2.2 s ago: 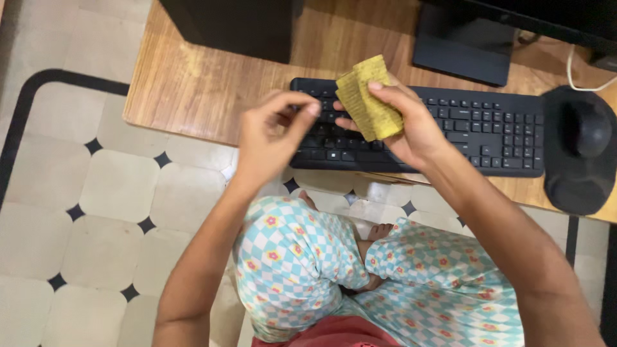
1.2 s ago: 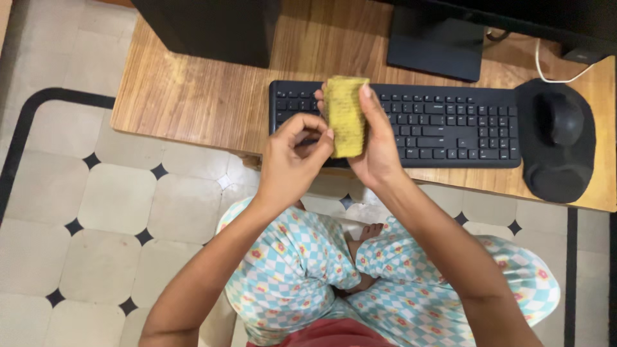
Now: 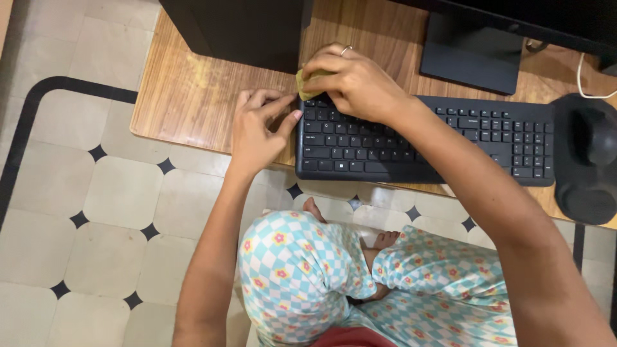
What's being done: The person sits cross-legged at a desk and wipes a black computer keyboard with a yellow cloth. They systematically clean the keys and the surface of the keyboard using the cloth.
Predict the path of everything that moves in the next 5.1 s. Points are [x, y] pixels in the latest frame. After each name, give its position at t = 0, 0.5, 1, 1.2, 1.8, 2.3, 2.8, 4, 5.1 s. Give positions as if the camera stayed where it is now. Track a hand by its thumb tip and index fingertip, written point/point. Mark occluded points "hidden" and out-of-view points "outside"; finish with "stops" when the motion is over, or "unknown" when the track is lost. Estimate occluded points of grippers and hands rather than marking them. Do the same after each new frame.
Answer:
yellow cloth: [310, 83] [320, 84] [347, 87] [373, 87] [433, 90] [488, 100] [553, 103] [526, 116] [502, 106]
black computer keyboard: [425, 139] [425, 139] [422, 139] [423, 138] [422, 141] [425, 141] [425, 142] [412, 143] [417, 142]
left hand: [296, 114]/[293, 96] [295, 115]/[297, 89] [324, 184]/[312, 100] [325, 187]/[325, 112] [329, 179]/[337, 120] [333, 180]/[338, 118] [338, 180]/[340, 115] [406, 200]/[394, 101] [389, 197]/[368, 94]
right hand: [329, 95]/[307, 90] [341, 97]/[318, 93] [373, 100]/[347, 94] [398, 102]/[373, 94] [459, 112]/[434, 101] [515, 122]/[489, 109] [569, 115]/[551, 102] [552, 127]/[523, 118] [530, 120]/[501, 110]

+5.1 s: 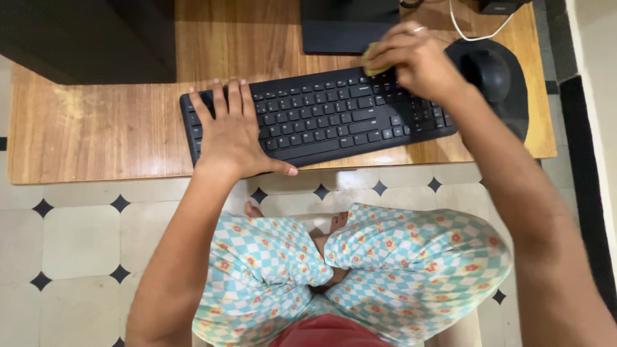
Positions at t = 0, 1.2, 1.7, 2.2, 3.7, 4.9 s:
yellow cloth: [373, 60] [456, 57] [410, 59] [427, 48] [444, 46] [445, 67]
black computer keyboard: [320, 117] [312, 122] [292, 121] [293, 120] stops
left hand: [292, 178]/[238, 82] [389, 153]/[370, 57] [368, 153]/[345, 56] stops
right hand: [402, 66]/[372, 64] [477, 72]/[457, 65] [435, 68]/[411, 64] [438, 77]/[421, 65] [456, 73]/[441, 63] [462, 81]/[442, 64]

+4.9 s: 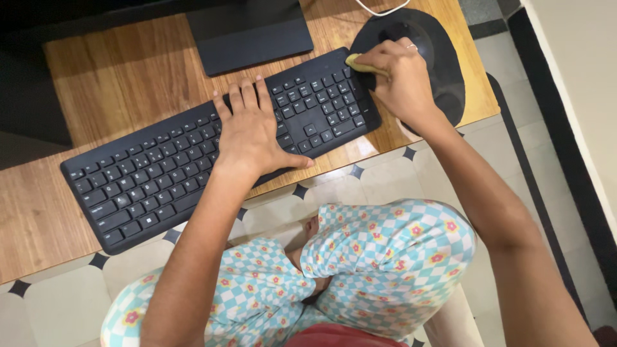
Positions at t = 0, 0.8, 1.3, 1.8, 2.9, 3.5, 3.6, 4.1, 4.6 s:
yellow cloth: [362, 64] [423, 149] [388, 136] [340, 155] [251, 210] [123, 277] [109, 293] [66, 197] [52, 185]
left hand: [308, 169]/[253, 77] [312, 172]/[265, 77] [63, 210]/[7, 172] [22, 231]/[29, 170] [54, 289]/[36, 193] outside/[38, 192] outside/[39, 193] [84, 291]/outside [150, 251]/outside
right hand: [384, 74]/[359, 62] [427, 154]/[412, 133] [386, 147]/[393, 122] [334, 163]/[343, 139] [252, 219]/[243, 195] [125, 293]/[108, 270] [114, 301]/[94, 281] [109, 198]/[56, 197] [83, 193]/[71, 193]

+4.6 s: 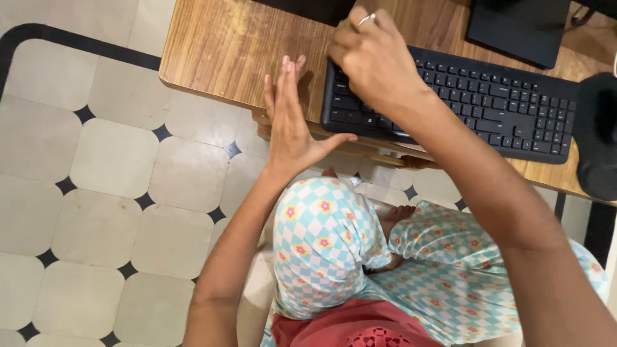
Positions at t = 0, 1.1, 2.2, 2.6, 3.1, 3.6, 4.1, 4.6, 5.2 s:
yellow cloth: [337, 40] [354, 31] [355, 125] [355, 136] [376, 141] [413, 148] [442, 154] [384, 154] [470, 173]
black computer keyboard: [450, 102] [450, 102] [450, 102] [450, 102] [460, 109] [483, 108] [482, 112] [484, 109] [478, 106]
left hand: [357, 136]/[290, 67] [357, 140]/[299, 65] [338, 136]/[303, 65] [338, 65]/[338, 38] [365, 87]/[343, 32] [344, 156]/[350, 44] [361, 160]/[365, 50] [356, 153]/[372, 51] [347, 141]/[363, 36]
right hand: [350, 61]/[342, 55] [361, 66]/[346, 52] [365, 152]/[347, 137] [345, 166]/[343, 148] [363, 158]/[360, 151] [412, 167]/[407, 144] [427, 164]/[435, 146] [369, 171]/[374, 159] [472, 167]/[484, 157]

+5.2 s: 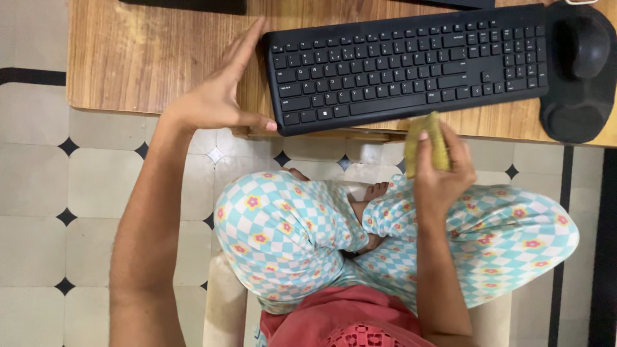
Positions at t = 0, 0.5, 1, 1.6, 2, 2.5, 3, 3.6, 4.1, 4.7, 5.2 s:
yellow cloth: [425, 144] [299, 147] [290, 144] [228, 49] [256, 71] [238, 87] [256, 81] [239, 43] [254, 52] [247, 31] [247, 72]
left hand: [273, 134]/[261, 17] [273, 130]/[257, 22] [253, 115]/[241, 62] [235, 50]/[214, 33] [260, 75]/[251, 52] [246, 98]/[238, 77] [261, 91]/[262, 67] [244, 46]/[240, 26] [237, 81]/[254, 51] [223, 45]/[244, 21] [233, 93]/[252, 73]
right hand: [426, 137]/[437, 123] [291, 147]/[297, 130] [290, 141]/[298, 121] [316, 140]/[318, 35] [313, 138]/[314, 30] [317, 137]/[318, 30] [324, 141]/[319, 27] [324, 138]/[320, 28] [321, 141]/[324, 24] stops

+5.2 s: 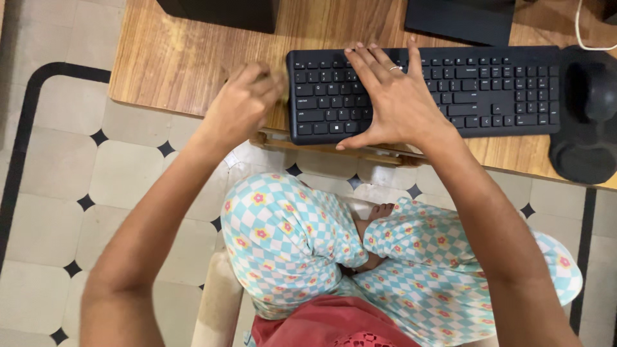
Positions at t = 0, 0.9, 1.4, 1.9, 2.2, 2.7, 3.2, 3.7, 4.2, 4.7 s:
yellow cloth: [280, 85] [287, 87] [273, 106] [287, 136] [315, 122] [219, 95] [281, 97] [277, 93] [267, 148] [284, 86]
left hand: [265, 102]/[284, 85] [271, 107]/[288, 87] [246, 115]/[270, 99] [267, 149]/[285, 136] [317, 154]/[338, 138] [228, 117]/[244, 103] [263, 111]/[283, 97] [256, 103]/[278, 84] [247, 145]/[270, 136] [264, 103]/[286, 87]
right hand: [342, 152]/[355, 48] [339, 152]/[355, 47] [336, 142]/[350, 41] [332, 138]/[347, 35] [339, 132]/[340, 38] [344, 138]/[340, 40] [344, 138]/[338, 36] [346, 137]/[341, 36] stops

